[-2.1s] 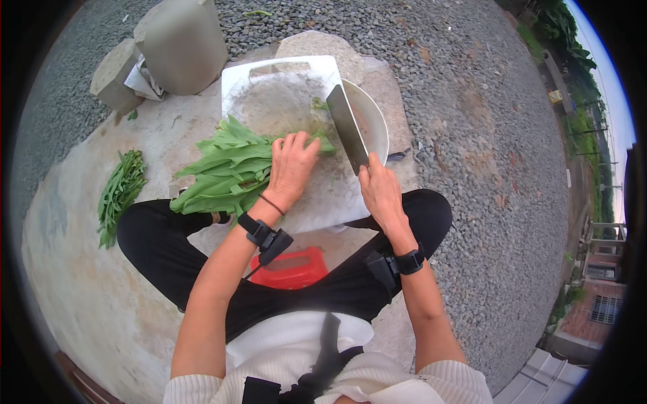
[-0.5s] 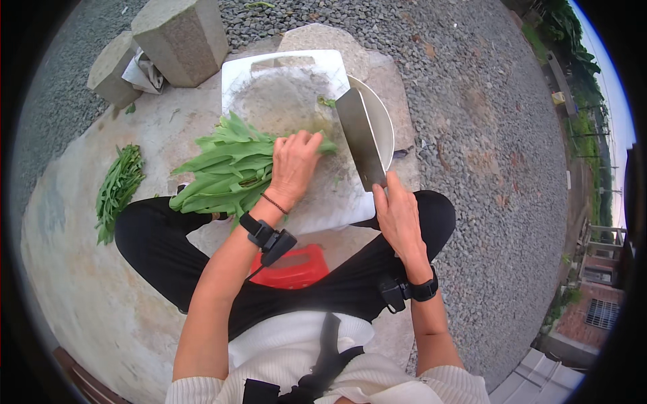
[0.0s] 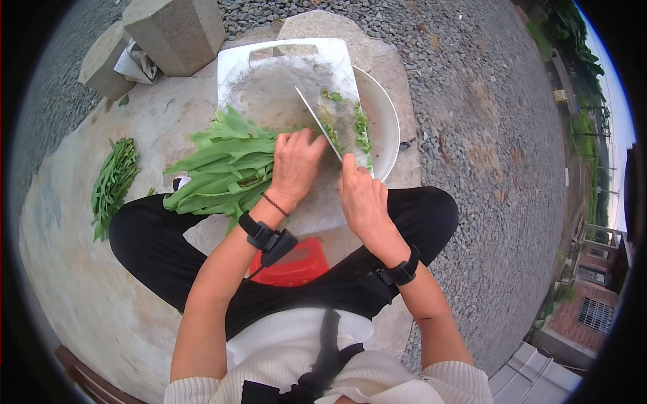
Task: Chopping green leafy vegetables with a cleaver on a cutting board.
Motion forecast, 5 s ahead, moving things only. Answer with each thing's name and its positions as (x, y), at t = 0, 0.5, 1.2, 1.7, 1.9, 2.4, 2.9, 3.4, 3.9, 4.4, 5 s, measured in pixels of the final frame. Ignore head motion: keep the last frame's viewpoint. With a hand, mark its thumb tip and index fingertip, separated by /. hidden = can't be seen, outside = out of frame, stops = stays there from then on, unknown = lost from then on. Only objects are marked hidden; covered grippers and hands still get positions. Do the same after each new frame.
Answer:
steel cleaver: (320, 125) (315, 106) (351, 161) (350, 156) (342, 151) (307, 101) (367, 113) (339, 148) (311, 98) (378, 110) (390, 123)
right hand: (346, 178)/(350, 170) (336, 156)/(343, 150) (374, 207)/(382, 205) (374, 205)/(381, 203) (365, 201)/(372, 198) (327, 157)/(336, 147) (378, 151)/(386, 151) (366, 198)/(373, 196) (329, 146)/(340, 140) (387, 144)/(392, 148) (397, 163)/(401, 165)

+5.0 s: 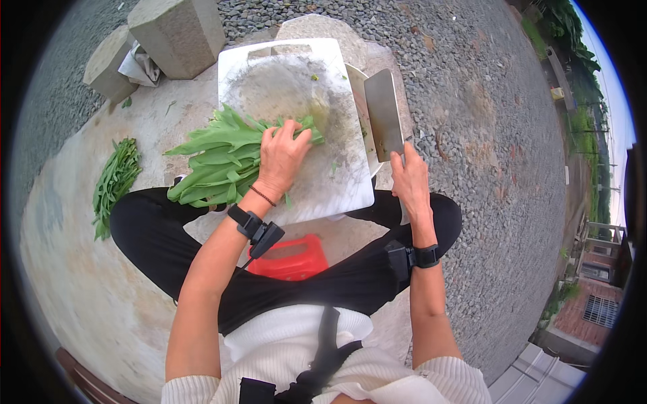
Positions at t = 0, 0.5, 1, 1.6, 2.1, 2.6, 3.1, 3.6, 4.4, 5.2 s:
steel cleaver: (383, 115) (349, 103) (354, 128) (312, 118) (330, 112) (340, 131) (309, 118) (318, 114) (325, 141) (331, 120)
left hand: (306, 145)/(308, 133) (304, 144)/(305, 134) (300, 149)/(307, 131) (304, 149)/(310, 135) (301, 146)/(307, 132) (298, 148)/(301, 135) (298, 150)/(301, 140) (299, 147)/(299, 138) (296, 150)/(300, 138) (284, 151)/(298, 132)
right hand: (392, 153)/(396, 155) (363, 131)/(361, 136) (372, 177)/(378, 174) (335, 166)/(342, 159) (349, 146)/(355, 147) (368, 177)/(375, 175) (336, 163)/(342, 158) (340, 151)/(347, 147) (352, 189)/(361, 185) (350, 161)/(358, 158)

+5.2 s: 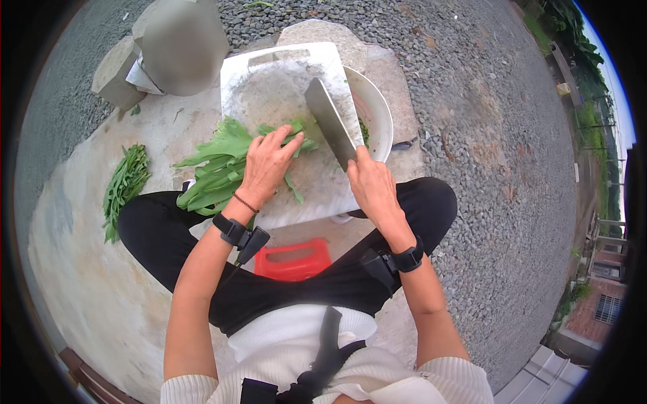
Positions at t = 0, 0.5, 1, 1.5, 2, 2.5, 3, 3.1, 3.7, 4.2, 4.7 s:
steel cleaver: (332, 123) (330, 139) (284, 111) (332, 117) (338, 124) (300, 128) (317, 119) (338, 119) (377, 107) (331, 133) (293, 102)
large bunch of broad green leaves: (236, 165) (240, 167) (236, 169) (240, 167) (238, 169) (237, 169) (238, 169) (239, 169) (243, 167) (247, 168) (249, 169)
left hand: (288, 155)/(300, 136) (299, 152)/(302, 142) (298, 152)/(301, 147) (301, 149)/(302, 141) (296, 147)/(299, 144) (299, 148)/(301, 146) (301, 147)/(301, 141) (303, 148)/(302, 141) (296, 153)/(307, 129) (305, 151)/(311, 138) (309, 149)/(311, 142)
right hand: (352, 163)/(359, 160) (362, 183)/(370, 179) (322, 153)/(322, 147) (353, 155)/(359, 152) (367, 165)/(375, 165) (333, 174)/(337, 167) (340, 157)/(348, 152) (357, 154)/(364, 154) (386, 146)/(391, 151) (360, 174)/(368, 170) (322, 144)/(326, 139)

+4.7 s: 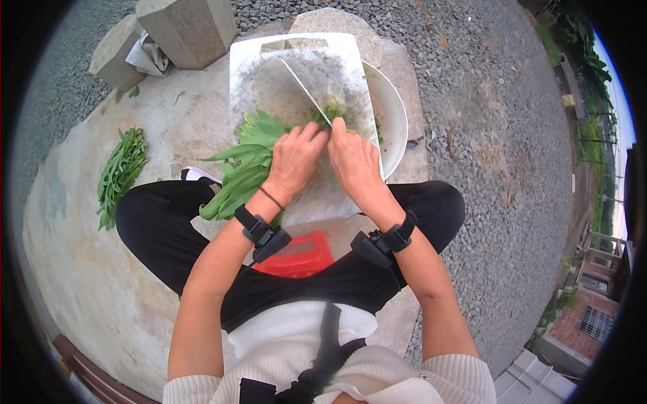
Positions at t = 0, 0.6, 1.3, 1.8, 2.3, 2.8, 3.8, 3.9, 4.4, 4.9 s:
steel cleaver: (307, 93) (389, 109) (345, 133) (327, 100) (358, 123) (314, 108) (343, 134) (340, 138) (305, 96) (357, 121)
left hand: (320, 144)/(323, 136) (319, 142)/(325, 132) (316, 145)/(324, 136) (318, 143)/(326, 136) (316, 144)/(320, 132) (316, 144)/(320, 141) (315, 147)/(318, 134) (315, 148)/(318, 136) (323, 154)/(321, 137) (306, 146)/(314, 128)
right hand: (335, 140)/(340, 135) (397, 148)/(403, 147) (376, 178)/(383, 175) (349, 141)/(358, 139) (384, 171)/(392, 170) (343, 161)/(348, 155) (375, 178)/(384, 177) (372, 185)/(380, 182) (330, 142)/(338, 137) (374, 160)/(380, 159)

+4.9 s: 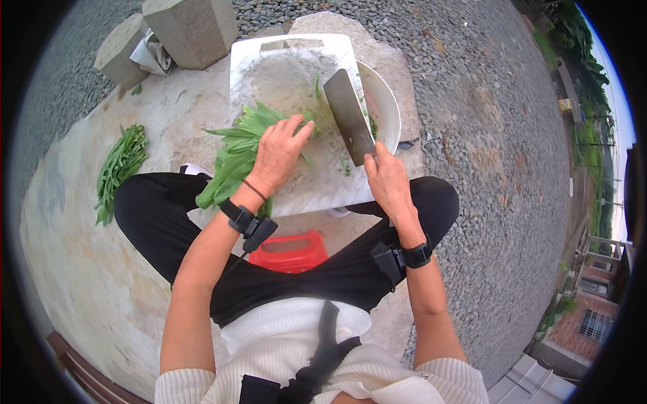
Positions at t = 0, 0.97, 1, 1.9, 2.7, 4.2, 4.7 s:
steel cleaver: (350, 117) (302, 91) (304, 91) (346, 118) (304, 98) (312, 104) (328, 132)
right hand: (367, 155)/(373, 154) (326, 139)/(334, 132) (325, 138)/(334, 131) (374, 162)/(381, 162) (325, 144)/(333, 138) (336, 147)/(344, 142) (357, 172)/(366, 172)

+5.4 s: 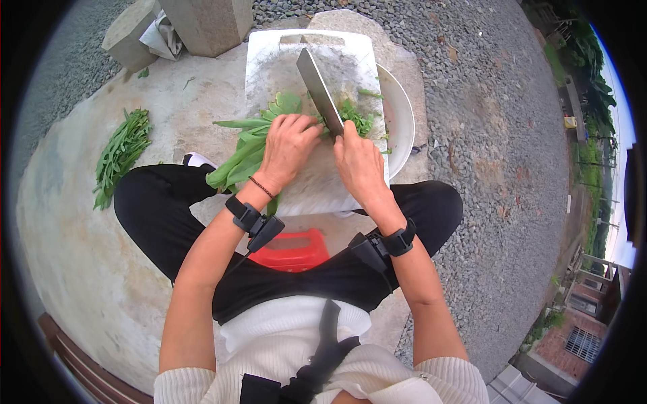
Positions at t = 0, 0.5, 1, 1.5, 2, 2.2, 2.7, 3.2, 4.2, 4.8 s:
steel cleaver: (320, 93) (345, 123) (308, 103) (331, 109) (341, 119) (339, 118) (336, 131) (316, 91) (329, 137) (340, 125)
large bunch of broad green leaves: (259, 144) (257, 144) (256, 145) (254, 144) (255, 140) (256, 150) (256, 155) stops
left hand: (315, 139)/(317, 129) (312, 135)/(311, 127) (313, 137)/(311, 133) (307, 126)/(307, 114) (300, 126)/(296, 99) (303, 138)/(306, 113) (304, 142)/(311, 132) (313, 144)/(316, 132) (311, 145)/(313, 138) (309, 142)/(311, 137)
right hand: (337, 140)/(347, 137) (366, 170)/(375, 171) (332, 155)/(339, 151) (347, 150)/(355, 150) (355, 157)/(360, 160) (356, 159)/(362, 161) (358, 177)/(367, 176) (335, 138)/(344, 135) (354, 186)/(362, 184) (359, 164)/(366, 163)

